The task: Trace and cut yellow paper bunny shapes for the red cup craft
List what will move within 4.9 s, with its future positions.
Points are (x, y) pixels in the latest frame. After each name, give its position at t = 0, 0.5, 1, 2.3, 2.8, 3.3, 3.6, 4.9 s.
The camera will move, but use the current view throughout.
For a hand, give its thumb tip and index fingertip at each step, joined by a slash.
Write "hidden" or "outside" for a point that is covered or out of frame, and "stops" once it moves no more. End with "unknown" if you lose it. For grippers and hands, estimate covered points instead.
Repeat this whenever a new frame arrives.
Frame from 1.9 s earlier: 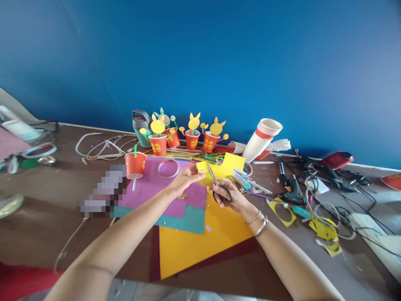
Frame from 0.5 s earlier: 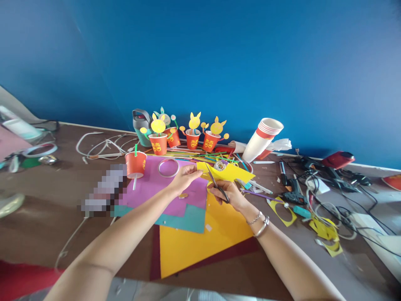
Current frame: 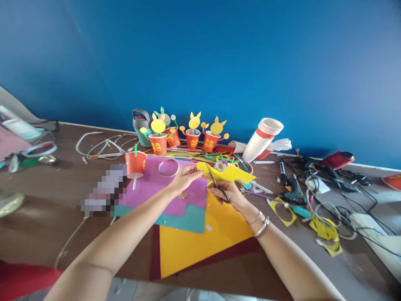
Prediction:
yellow paper piece with cut edges: (227, 173) (227, 173) (227, 175) (222, 178) (225, 177) (225, 180) (226, 183) (227, 185)
right hand: (209, 190)/(207, 189) (209, 191)/(208, 190) (209, 191)/(208, 190) (211, 193)/(211, 194) (211, 191)/(212, 192) (211, 189)/(211, 191) (211, 191)/(217, 194) (212, 194)/(215, 194)

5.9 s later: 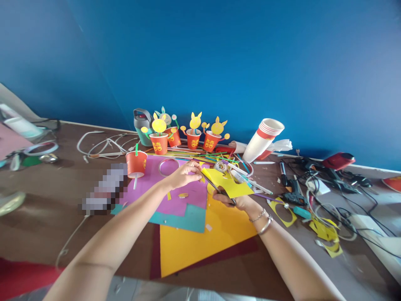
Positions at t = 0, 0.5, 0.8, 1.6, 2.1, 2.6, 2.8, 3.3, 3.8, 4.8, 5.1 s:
yellow paper piece with cut edges: (228, 184) (228, 184) (228, 185) (226, 181) (227, 169) (210, 142) (213, 148) (201, 154) (201, 156) (201, 157) (203, 159)
left hand: (203, 177)/(203, 182) (203, 181)/(203, 183) (202, 181)/(203, 183) (195, 178)/(190, 185) (203, 171)/(202, 175) (196, 160)/(193, 163) (203, 169)/(200, 169) (201, 166)/(199, 164) (203, 170)/(200, 168) (205, 172)/(199, 174) (206, 173)/(203, 175)
right hand: (213, 197)/(213, 197) (214, 200)/(217, 200) (214, 199)/(215, 199) (218, 192)/(219, 196) (215, 196)/(214, 197) (212, 189)/(213, 191) (214, 185)/(215, 187) (211, 190)/(211, 190) (209, 188)/(209, 190) (209, 186)/(211, 192) (207, 187)/(212, 192)

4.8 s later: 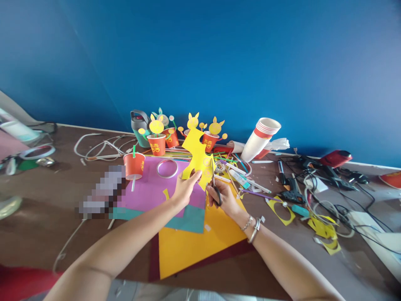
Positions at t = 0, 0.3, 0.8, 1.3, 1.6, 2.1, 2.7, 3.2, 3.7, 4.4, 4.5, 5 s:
left hand: (203, 172)/(197, 174) (204, 173)/(200, 175) (205, 175)/(202, 175) (203, 171)/(200, 169) (206, 173)/(201, 171) (207, 174)/(201, 174) (205, 173)/(202, 171) (206, 172)/(202, 170) (203, 171)/(200, 167) (201, 172)/(200, 166) (201, 171)/(199, 167) (198, 172)/(195, 168)

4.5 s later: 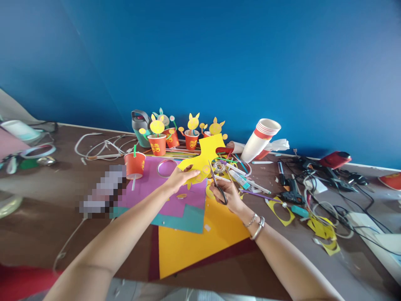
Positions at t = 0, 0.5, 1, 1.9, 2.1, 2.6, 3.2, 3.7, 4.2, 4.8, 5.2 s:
yellow paper piece with cut edges: (205, 158) (204, 161) (205, 160) (212, 159) (212, 159) (215, 161) (215, 163) (214, 164) (214, 168) (212, 168) (210, 168)
left hand: (201, 172)/(199, 167) (198, 172)/(195, 168) (188, 160)/(191, 161) (207, 172)/(209, 175) (208, 172)/(207, 178) (206, 172)/(204, 178) (203, 173)/(203, 173) (208, 172)/(209, 173) (207, 174)/(206, 176) (206, 176)/(204, 176) (206, 178)/(202, 179)
right hand: (209, 186)/(216, 194) (209, 189)/(213, 194) (209, 189)/(214, 193) (207, 188)/(209, 191) (207, 187)/(211, 192) (207, 188)/(213, 193) (207, 190)/(212, 195) (205, 192)/(209, 193) (206, 192)/(208, 192) (207, 194)/(209, 193) (208, 195)/(209, 193)

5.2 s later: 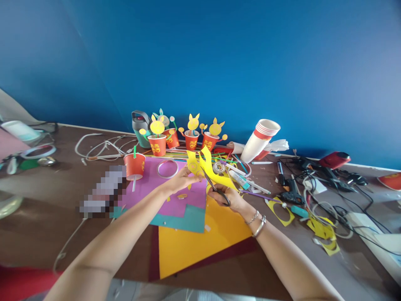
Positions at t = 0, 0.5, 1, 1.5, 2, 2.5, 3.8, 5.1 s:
yellow paper piece with cut edges: (211, 168) (212, 168) (205, 162) (212, 169) stops
left hand: (206, 179)/(202, 179) (206, 173)/(206, 177) (201, 167)/(200, 174) (207, 179)/(208, 182) (208, 180)/(207, 186) (208, 180)/(204, 187) (210, 177)/(210, 180) (205, 177)/(207, 179)
right hand: (208, 195)/(210, 194) (208, 192)/(210, 195) (204, 194)/(197, 192) (205, 194)/(204, 190) (207, 193)/(205, 190) (206, 195)/(206, 195) stops

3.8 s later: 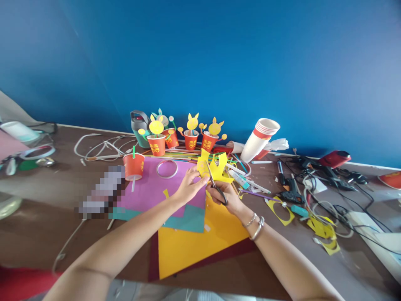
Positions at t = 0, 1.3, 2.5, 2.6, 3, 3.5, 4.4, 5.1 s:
left hand: (209, 177)/(210, 180) (204, 177)/(207, 179) (207, 175)/(207, 180) (207, 175)/(208, 182) (206, 175)/(206, 183) (205, 177)/(201, 185) (199, 169)/(196, 178) (197, 166)/(191, 177)
right hand: (206, 191)/(209, 193) (205, 192)/(208, 194) (205, 192)/(210, 193) (205, 192)/(209, 193) (207, 191)/(213, 191) (208, 194)/(212, 195) (208, 195)/(204, 196) (209, 194)/(200, 180)

